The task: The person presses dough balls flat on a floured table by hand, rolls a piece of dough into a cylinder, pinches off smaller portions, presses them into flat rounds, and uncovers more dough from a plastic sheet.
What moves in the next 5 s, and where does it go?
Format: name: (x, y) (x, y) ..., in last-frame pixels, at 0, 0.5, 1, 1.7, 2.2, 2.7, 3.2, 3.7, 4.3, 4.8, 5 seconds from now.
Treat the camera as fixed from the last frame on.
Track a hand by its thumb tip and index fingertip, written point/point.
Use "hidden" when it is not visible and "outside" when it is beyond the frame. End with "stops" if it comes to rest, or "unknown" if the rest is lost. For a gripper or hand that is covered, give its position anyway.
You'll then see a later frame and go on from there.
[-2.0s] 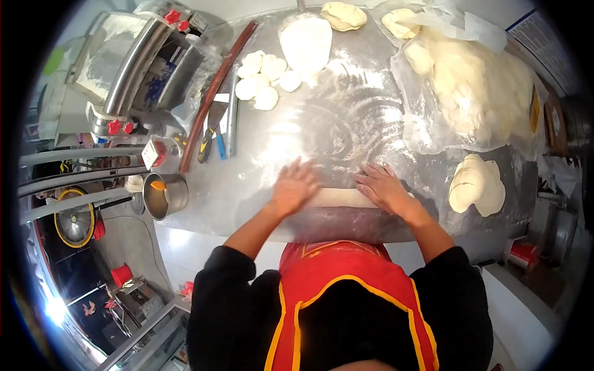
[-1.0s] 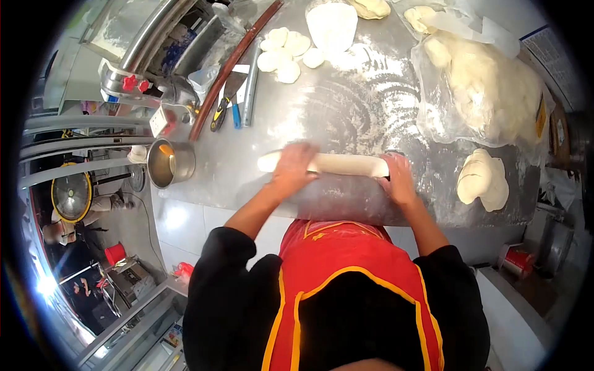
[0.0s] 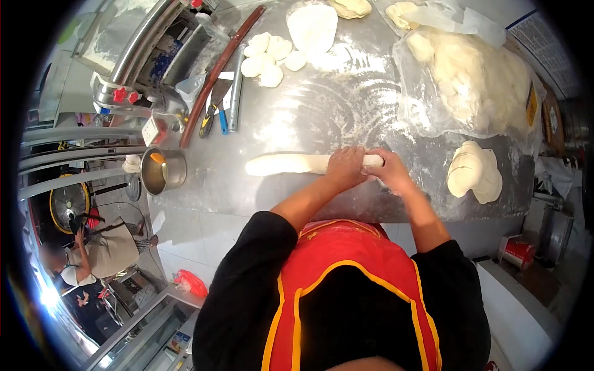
long dough cylinder: (316, 164) (317, 163) (306, 160) (303, 161) (291, 162) (292, 159) (292, 162) (285, 160) (284, 161) (290, 164) (278, 159)
small dough portion: hidden hidden hidden hidden (368, 158) (394, 123) stops
left hand: (368, 174)/(362, 156) (364, 166)/(361, 163) (364, 155)/(354, 138) (356, 162)/(349, 151) (348, 150)/(339, 149) (337, 162)/(327, 142) (339, 160)/(332, 156) (337, 153)/(322, 138) (329, 164)/(321, 151) (332, 164)/(325, 163) (324, 153)/(312, 147)
right hand: (364, 169)/(366, 158) (368, 163)/(369, 157) (382, 106)/(389, 93) (350, 160)/(352, 148) (360, 165)/(358, 154) (360, 136)/(367, 119) (335, 156)/(336, 148) (357, 109)/(362, 97) (322, 160)/(323, 148) (332, 164)/(332, 155) (359, 148)/(360, 136)

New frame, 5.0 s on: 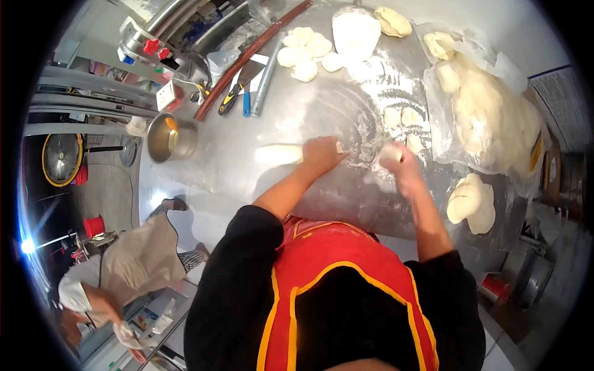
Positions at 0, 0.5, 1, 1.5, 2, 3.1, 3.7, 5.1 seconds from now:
long dough cylinder: (297, 153) (303, 155) (303, 157) (295, 154) (314, 158) (314, 153) (307, 161) (327, 157)
small dough portion: (391, 153) (396, 142) stops
left hand: (344, 156)/(333, 149) (342, 168)/(337, 152) (344, 164)/(338, 160) (332, 164)/(321, 142) (343, 170)/(340, 153) (323, 166)/(313, 145) (332, 167)/(329, 158) (328, 166)/(325, 155)
right hand: (381, 159)/(383, 148) (342, 160)/(347, 145) (342, 160)/(341, 153) (363, 119)/(371, 107) (338, 164)/(338, 153) (365, 149)/(374, 133) (329, 162)/(330, 153) (324, 161)/(327, 151)

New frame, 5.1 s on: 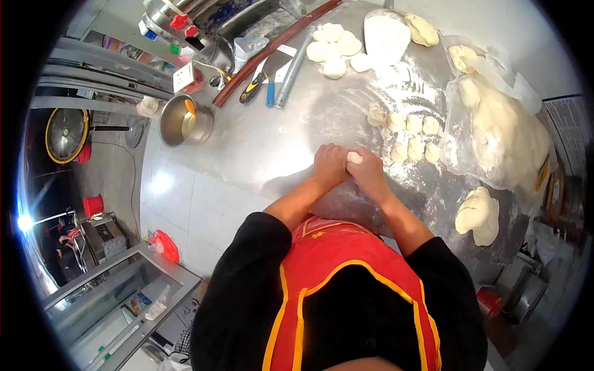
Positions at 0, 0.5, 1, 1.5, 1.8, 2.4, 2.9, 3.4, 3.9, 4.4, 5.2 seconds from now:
long dough cylinder: (351, 157) (336, 154) (333, 154) (347, 157) (348, 157) (312, 151) (336, 151) (343, 158) (344, 162) (306, 155) (304, 163)
small dough portion: hidden (375, 173) (378, 160) (381, 149) stops
small dough portion: hidden hidden hidden hidden hidden hidden hidden hidden hidden (344, 131) (356, 144)
left hand: (349, 166)/(348, 155) (341, 159)/(333, 158) (333, 169)/(327, 149) (346, 169)/(341, 153) (345, 165)/(339, 162) (321, 164)/(308, 139) (339, 165)/(328, 148) (343, 169)/(338, 159) (337, 174)/(333, 173) (324, 166)/(303, 148) (307, 153)/(312, 149)
right hand: (348, 161)/(351, 151) (367, 173)/(367, 163) (362, 153)/(372, 131) (342, 166)/(344, 153) (343, 163)/(344, 154) (351, 118)/(353, 102) (326, 158)/(330, 149) (338, 167)/(340, 155) (339, 171)/(341, 162) (337, 144)/(344, 123) (373, 137)/(383, 127)

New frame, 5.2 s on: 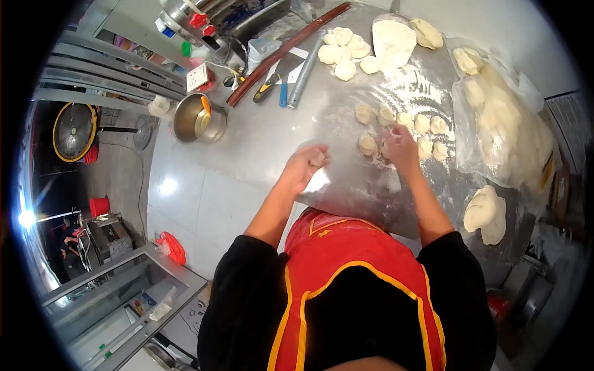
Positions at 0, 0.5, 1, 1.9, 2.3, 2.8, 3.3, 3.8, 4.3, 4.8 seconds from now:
long dough cylinder: (317, 160) hidden hidden hidden (397, 154) (397, 181) (382, 151) (396, 153) (385, 155) (382, 156)
left hand: (321, 150)/(326, 146) (354, 100)/(366, 105) (368, 105)/(380, 109) (400, 136)/(405, 146) (395, 155)/(396, 166) (401, 180)/(403, 184) (388, 152)/(384, 149) (390, 152)/(391, 154) stops
right hand: (384, 135)/(393, 126) (361, 139)/(367, 119) (394, 128)/(383, 116) (409, 126)/(422, 117) (399, 160)/(395, 148) (429, 139)/(427, 139) (422, 122)/(425, 120) (397, 152)/(394, 149) (449, 147)/(449, 144) (432, 147)/(432, 145)

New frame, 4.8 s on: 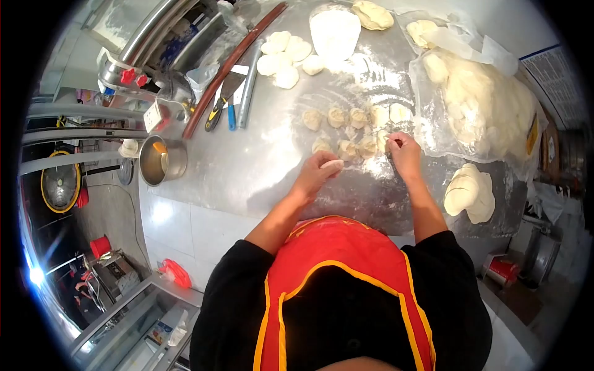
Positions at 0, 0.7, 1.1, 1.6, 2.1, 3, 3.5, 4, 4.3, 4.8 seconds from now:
long dough cylinder: (333, 164) (342, 166) (324, 165) (317, 159) (316, 163) (307, 171) (319, 189) (320, 179) (337, 184) (351, 195)
left hand: (342, 164)/(338, 162) (339, 167)/(343, 167) (330, 165)/(331, 161) (319, 158)/(317, 155) (315, 162)/(319, 161) (305, 167)/(308, 167) (323, 192)/(324, 190) (320, 177)/(320, 177) (334, 179)/(336, 180) (355, 197)/(354, 196)
right hand: (392, 139)/(392, 137) (344, 168)/(342, 162) (365, 113)/(364, 107) (338, 120)/(337, 117) (319, 163)/(316, 158) (310, 176)/(307, 165) (356, 151)/(357, 146) (347, 166)/(345, 153) (333, 192)/(334, 179) (400, 160)/(401, 153)

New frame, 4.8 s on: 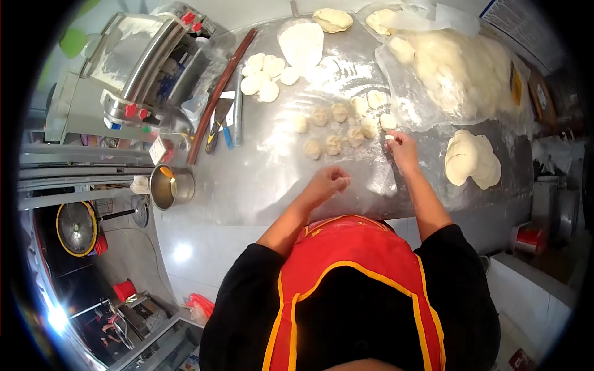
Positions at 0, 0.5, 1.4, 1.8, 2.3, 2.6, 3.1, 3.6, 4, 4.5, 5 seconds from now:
translucent plastic sheet: (452, 79) (452, 79) (452, 79) (452, 79) (452, 79) (452, 79) (452, 79) (479, 75) (477, 71) (472, 69) (470, 73)
left hand: (349, 182)/(348, 181) (348, 148)/(347, 148) (354, 99)/(352, 94) (341, 100)/(357, 108) (323, 112)/(343, 118) (317, 110)/(350, 109) (389, 139)/(399, 144) (479, 135)/(479, 139) (477, 70)/(476, 55) (477, 64)/(470, 54) (468, 62)/(465, 50)
right hand: (387, 139)/(386, 134) (392, 117)/(393, 114) (409, 110)/(373, 114) (372, 119)/(342, 121) (350, 154)/(339, 139) (370, 143)/(365, 119) (479, 146)/(475, 145) (503, 94)/(499, 92) (497, 90)/(494, 81) (486, 74)/(486, 65) (486, 70)/(488, 59)

